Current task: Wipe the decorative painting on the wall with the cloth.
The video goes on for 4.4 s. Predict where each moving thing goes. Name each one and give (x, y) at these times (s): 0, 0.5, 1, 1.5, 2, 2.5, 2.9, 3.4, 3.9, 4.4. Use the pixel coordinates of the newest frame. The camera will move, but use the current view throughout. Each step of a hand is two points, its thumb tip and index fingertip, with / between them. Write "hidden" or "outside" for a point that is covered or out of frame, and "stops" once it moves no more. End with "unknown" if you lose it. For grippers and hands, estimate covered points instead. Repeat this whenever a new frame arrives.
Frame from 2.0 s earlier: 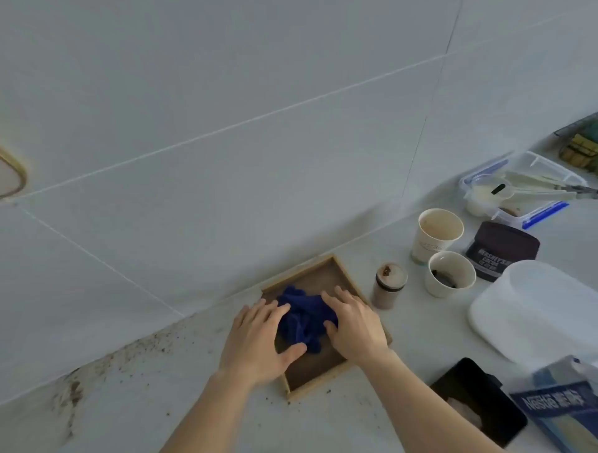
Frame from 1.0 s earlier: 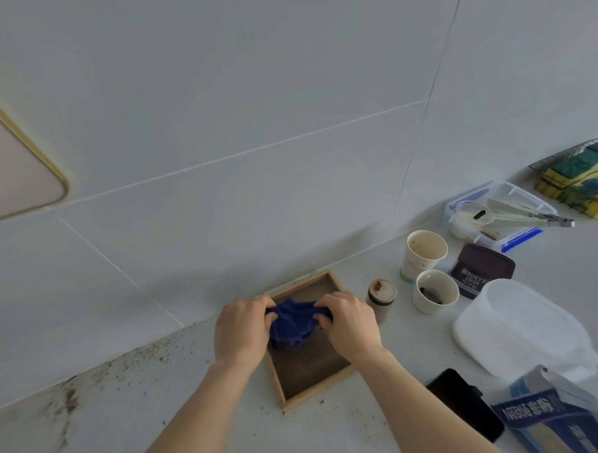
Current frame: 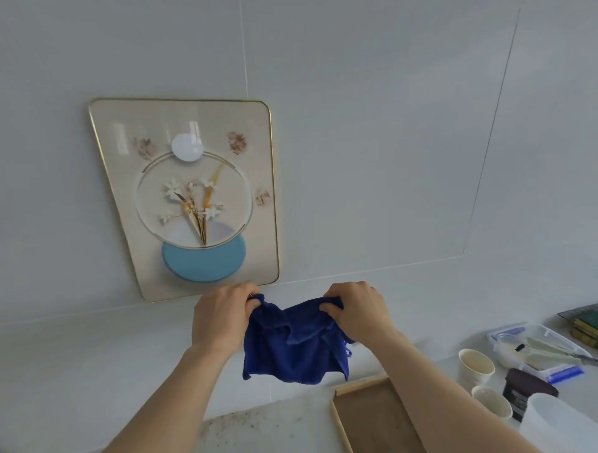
blue cloth: (295, 341) (229, 314) (222, 283) (257, 267) (268, 173) (257, 170) (255, 176) (263, 199) (271, 231) (256, 169)
left hand: (256, 293)/(257, 294) (225, 277)/(227, 273) (226, 231)/(206, 214) (249, 265)/(244, 240) (232, 210)/(217, 180) (220, 200)/(207, 170) stops
right hand: (325, 300)/(323, 301) (240, 264)/(239, 261) (269, 244)/(252, 272) (265, 254)/(266, 248) (269, 186)/(271, 158) (245, 184)/(252, 159) (249, 181)/(252, 166) (257, 207)/(257, 193) (275, 246)/(261, 230) (261, 172)/(256, 151)

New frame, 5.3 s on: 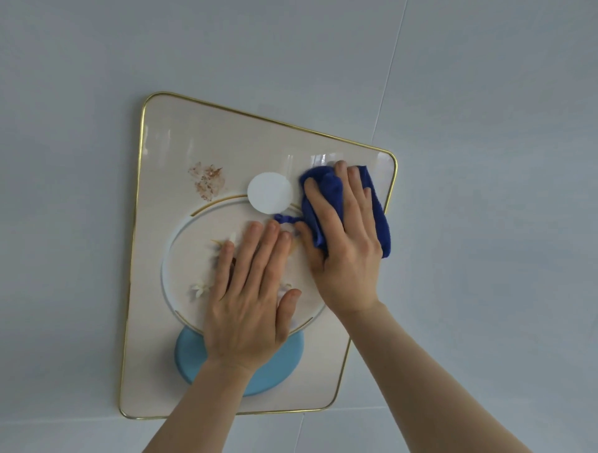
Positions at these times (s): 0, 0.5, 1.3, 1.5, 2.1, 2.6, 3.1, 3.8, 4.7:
blue cloth: (340, 207) (347, 233) (357, 280) (356, 283) (381, 372) (288, 172) (233, 179) (226, 183) (238, 269)
left hand: (288, 280)/(277, 228) (288, 277)/(275, 228) (285, 277)/(275, 230) (286, 278)/(275, 229) (277, 280)/(265, 218) (176, 208)/(137, 138) (167, 212)/(136, 149) (157, 209)/(136, 150) (151, 208)/(135, 148)
right hand: (306, 212)/(318, 181) (327, 236)/(323, 210) (345, 286)/(340, 262) (346, 296)/(339, 266) (374, 335)/(367, 341) (276, 183)/(296, 126) (200, 166)/(225, 129) (183, 185)/(187, 150) (201, 284)/(190, 255)

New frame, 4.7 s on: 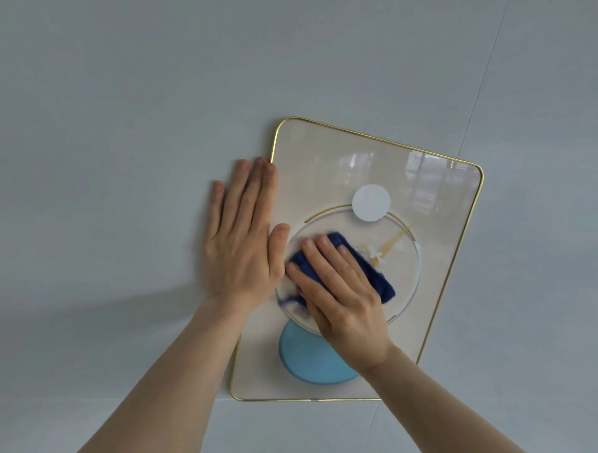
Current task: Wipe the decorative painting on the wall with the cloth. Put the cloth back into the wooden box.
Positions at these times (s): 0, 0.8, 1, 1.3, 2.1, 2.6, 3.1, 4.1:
blue cloth: (340, 271) (380, 356) (382, 438) outside outside outside outside outside
left hand: (280, 217)/(264, 164) (266, 235)/(245, 181) (275, 296)/(257, 247) (345, 439)/(344, 391) outside outside outside outside
right hand: (305, 284)/(298, 258) (348, 401)/(316, 355) outside/(339, 430) outside outside outside outside outside

